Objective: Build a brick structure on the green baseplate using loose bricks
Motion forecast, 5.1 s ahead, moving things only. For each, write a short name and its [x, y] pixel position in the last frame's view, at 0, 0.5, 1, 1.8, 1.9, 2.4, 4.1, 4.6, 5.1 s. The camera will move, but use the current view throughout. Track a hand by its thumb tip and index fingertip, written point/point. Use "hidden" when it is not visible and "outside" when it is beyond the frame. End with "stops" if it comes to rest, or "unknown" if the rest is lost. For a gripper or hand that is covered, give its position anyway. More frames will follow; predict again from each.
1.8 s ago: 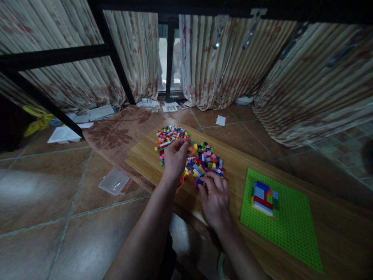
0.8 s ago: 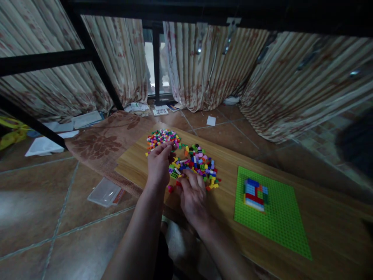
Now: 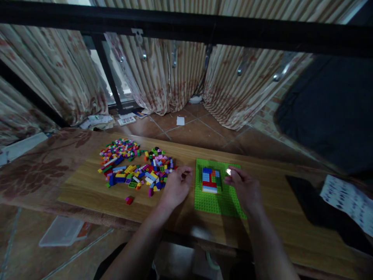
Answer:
orange brick: [228, 172] [222, 168] [216, 169] [214, 171] stops
small magenta brick: [150, 192] [150, 192] [150, 192] [150, 192] [150, 192] [150, 192] [150, 192] [151, 196] [195, 182]
left hand: [191, 174]/[196, 172] [201, 175]/[204, 168] [203, 176]/[207, 169] stops
right hand: [230, 170]/[228, 169] [223, 168]/[222, 167] [218, 167]/[216, 167] [217, 170]/[214, 170] [217, 170]/[214, 170] [216, 170]/[213, 171] [176, 195]/[171, 194] [150, 197]/[146, 193] unknown

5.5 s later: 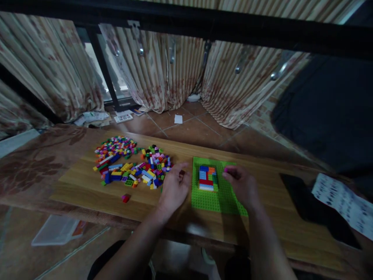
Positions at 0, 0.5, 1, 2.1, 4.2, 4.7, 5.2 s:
small magenta brick: [225, 170] [217, 170] [216, 171] [214, 174] [206, 176] stops
short white brick: hidden hidden hidden hidden [136, 192] [131, 183] hidden
left hand: [187, 173]/[190, 166] [201, 173]/[205, 165] [200, 176]/[204, 166] [202, 179]/[203, 167] [184, 197]/[191, 192] [164, 181]/[173, 180] [151, 168]/[160, 164]
right hand: [223, 172]/[225, 170] [216, 173]/[216, 170] [216, 172]/[214, 169] [215, 171]/[211, 172] unknown

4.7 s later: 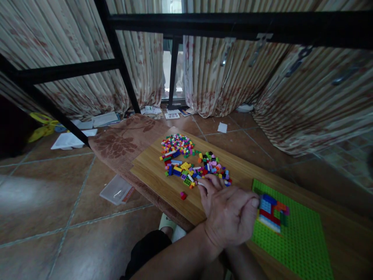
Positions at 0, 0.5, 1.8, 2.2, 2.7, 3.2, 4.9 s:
short white brick: [200, 184] hidden [302, 209] [289, 206] [286, 206] [286, 206] [288, 212]
left hand: [257, 202]/[261, 204] [237, 180]/[243, 179] [284, 205]/[287, 206] [268, 197]/[273, 193] [270, 199]/[271, 193] [272, 199]/[272, 192] [267, 211]/[272, 204]
right hand: [200, 187]/[198, 181] [226, 183]/[220, 179] [294, 208]/[283, 205] [289, 208]/[278, 205] [289, 209]/[281, 205] [293, 206]/[285, 202] [313, 214]/[301, 207]

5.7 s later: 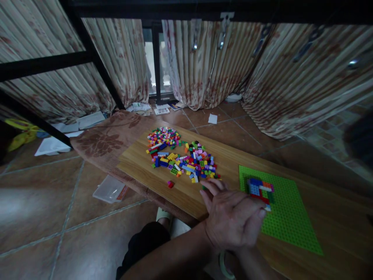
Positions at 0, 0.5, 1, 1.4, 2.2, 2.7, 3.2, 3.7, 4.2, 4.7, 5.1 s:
long white brick: [196, 178] [203, 176] [211, 174] [219, 171] [222, 169] [231, 179] [257, 199] [278, 195] [271, 191] stops
left hand: [265, 214]/[266, 210] [242, 190]/[247, 192] [224, 172]/[229, 174] [222, 171]/[223, 171] [221, 163]/[218, 162] [230, 173]/[228, 169] [259, 199]/[254, 188] [252, 190]/[253, 185] [254, 192]/[257, 187] [264, 193]/[264, 192] [260, 189]/[260, 186]

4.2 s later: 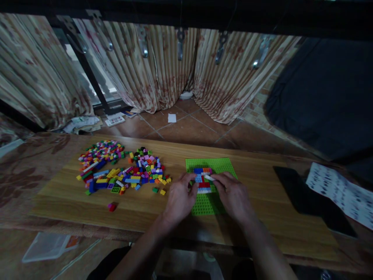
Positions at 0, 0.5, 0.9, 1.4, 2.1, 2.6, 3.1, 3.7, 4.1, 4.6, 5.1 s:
long white brick: [209, 177] [207, 177] [207, 178] [207, 177] [206, 177] [206, 177] [206, 177] [204, 188] [198, 191] [163, 200] [161, 194]
left hand: [195, 184]/[198, 178] [202, 183]/[204, 180] [200, 179]/[201, 176] [199, 180]/[200, 178] [199, 178]/[200, 178] [199, 179]/[200, 178] [198, 178]/[200, 178] [199, 180]/[200, 189] [183, 179]/[184, 189] [128, 188]/[132, 188] [136, 187]/[141, 188]
right hand: [214, 181]/[207, 179] [214, 180]/[207, 174] [217, 179]/[208, 166] [217, 178]/[213, 167] [214, 178]/[210, 169] [214, 178]/[211, 178] [213, 178]/[211, 179] [209, 194]/[213, 202] [194, 200]/[194, 197] [160, 204]/[157, 204] [162, 197]/[156, 198]

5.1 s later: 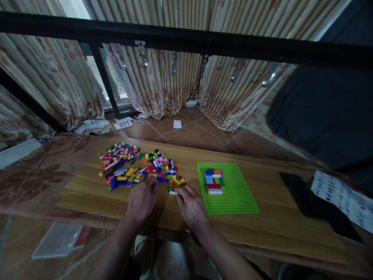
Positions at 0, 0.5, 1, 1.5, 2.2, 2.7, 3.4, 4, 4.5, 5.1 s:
light blue brick: [153, 181] [182, 180] [160, 171] hidden hidden hidden hidden hidden hidden hidden
bright pink brick: hidden hidden hidden hidden hidden hidden hidden [157, 170] [180, 176] [189, 175]
left hand: [154, 185]/[157, 186] [183, 180]/[183, 178] [160, 173]/[162, 168] [153, 183]/[160, 181] [126, 192]/[122, 200] [145, 195]/[143, 194] [164, 195]/[163, 196] [158, 184]/[161, 187] [175, 179]/[179, 182] [172, 176]/[175, 174]
right hand: [177, 195]/[171, 196] [193, 193]/[187, 195] [188, 191]/[184, 191] [180, 195]/[177, 191] [180, 185]/[177, 184] [166, 170]/[165, 168] [154, 173]/[152, 173] [154, 169]/[156, 168] [179, 177]/[179, 177] [189, 178]/[189, 175]

